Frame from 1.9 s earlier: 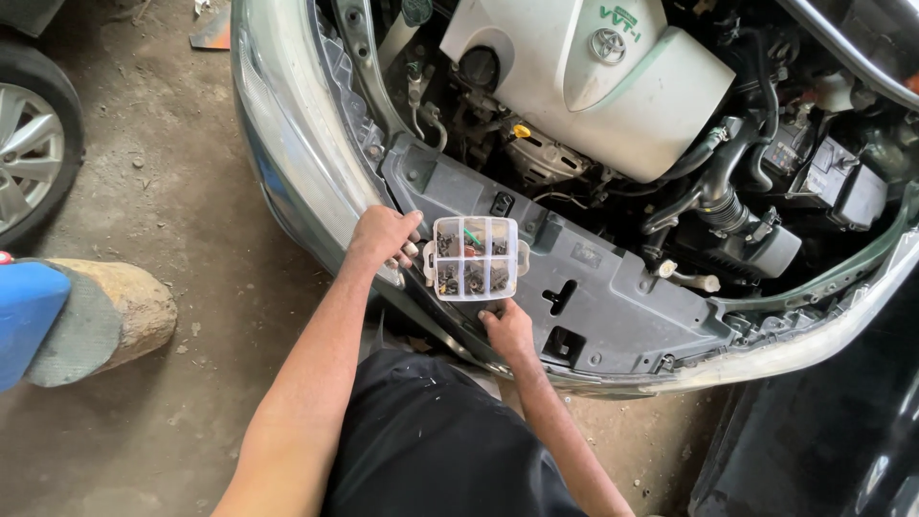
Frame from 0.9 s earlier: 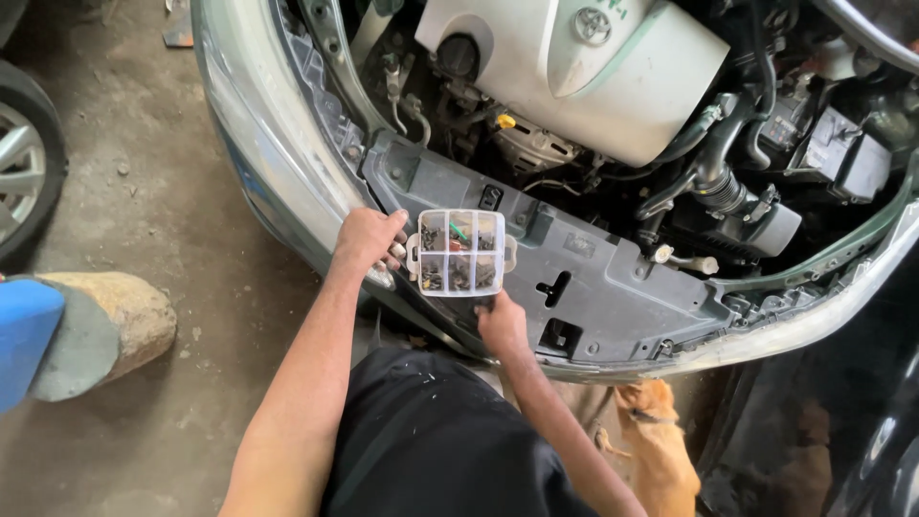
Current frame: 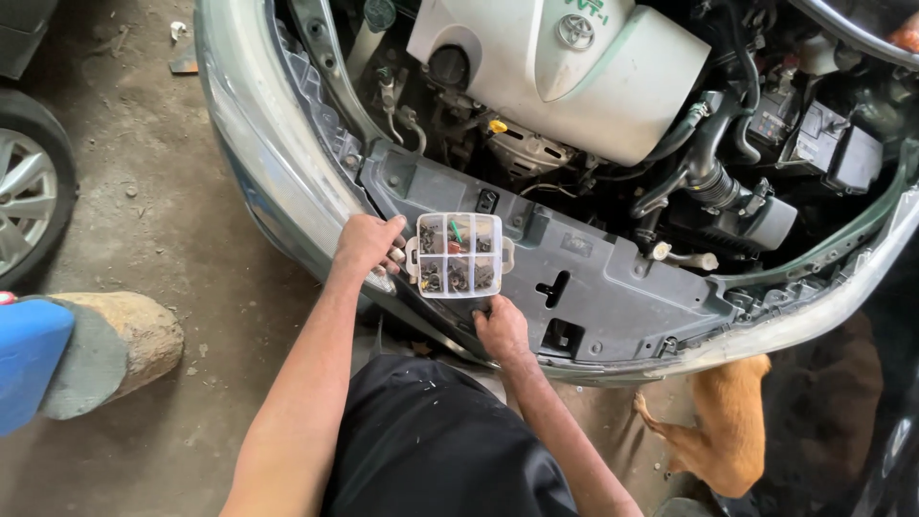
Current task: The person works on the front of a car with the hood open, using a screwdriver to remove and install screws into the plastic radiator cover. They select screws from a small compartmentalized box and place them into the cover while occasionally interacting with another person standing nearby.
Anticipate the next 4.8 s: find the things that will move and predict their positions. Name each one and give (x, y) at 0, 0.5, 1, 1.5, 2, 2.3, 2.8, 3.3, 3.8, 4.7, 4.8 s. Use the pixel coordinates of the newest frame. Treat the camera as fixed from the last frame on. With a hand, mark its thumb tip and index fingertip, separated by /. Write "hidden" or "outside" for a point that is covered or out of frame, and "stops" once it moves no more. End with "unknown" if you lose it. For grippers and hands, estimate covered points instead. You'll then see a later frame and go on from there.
right hand: (476, 312)/(485, 304) (478, 312)/(486, 307) (479, 313)/(488, 305) (480, 313)/(490, 306) (479, 316)/(484, 313) (478, 314)/(487, 307) (479, 316)/(486, 311) (478, 316)/(488, 312) (477, 318)/(487, 306) (465, 313)/(469, 306) (458, 306)/(460, 296)

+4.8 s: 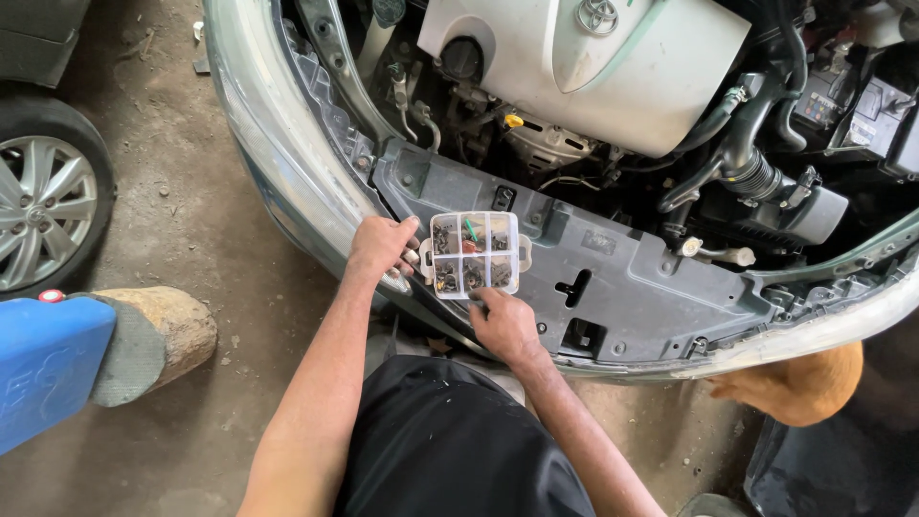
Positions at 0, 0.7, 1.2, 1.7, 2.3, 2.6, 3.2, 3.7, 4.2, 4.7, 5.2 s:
small dark screw: hidden hidden hidden hidden hidden hidden (496, 274) (505, 282) (513, 289) (523, 285) (524, 288)
right hand: (474, 306)/(476, 296) (445, 282)/(446, 277) (467, 294)/(473, 287) (509, 288)/(512, 276) (500, 274)/(504, 266) (486, 281)/(488, 274) (494, 278)/(495, 274) (503, 285)/(498, 285) (516, 289)/(514, 289) (528, 286)/(520, 288) (527, 289)/(520, 290)

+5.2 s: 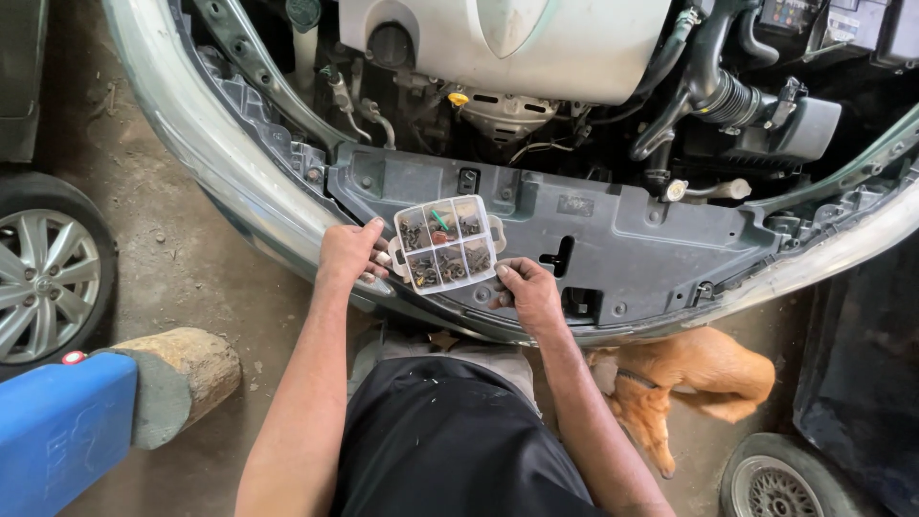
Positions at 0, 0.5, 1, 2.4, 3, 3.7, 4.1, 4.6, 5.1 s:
clear compartment box of screws: (445, 243) (454, 241) (450, 256) (416, 268) (405, 268) (433, 239) (452, 216) (468, 210) (455, 210)
left hand: (378, 221)/(385, 247) (386, 217)/(392, 242) (386, 242)/(394, 264) (373, 242)/(385, 254) (359, 240)/(368, 262) (382, 210)/(381, 227) (399, 181)/(402, 200) (408, 174)/(412, 196) (392, 179)/(398, 203)
right hand: (503, 268)/(496, 269) (497, 274)/(494, 273) (504, 285)/(504, 282) (787, 228)/(785, 225) (765, 234)/(761, 227) (762, 229)/(767, 223) (755, 239)/(756, 230) (640, 232)/(643, 230) (492, 273)/(493, 267)

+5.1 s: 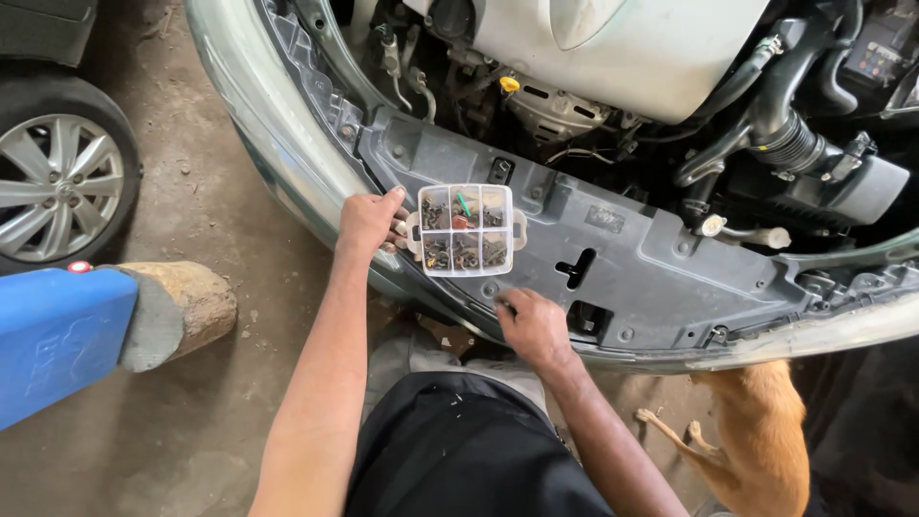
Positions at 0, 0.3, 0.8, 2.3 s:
left hand: (400, 188)/(405, 214) (400, 195)/(404, 220) (402, 204)/(407, 230) (404, 211)/(411, 237)
right hand: (499, 304)/(501, 297) (476, 266)/(479, 259) (461, 258)/(476, 262) (449, 263)/(458, 265)

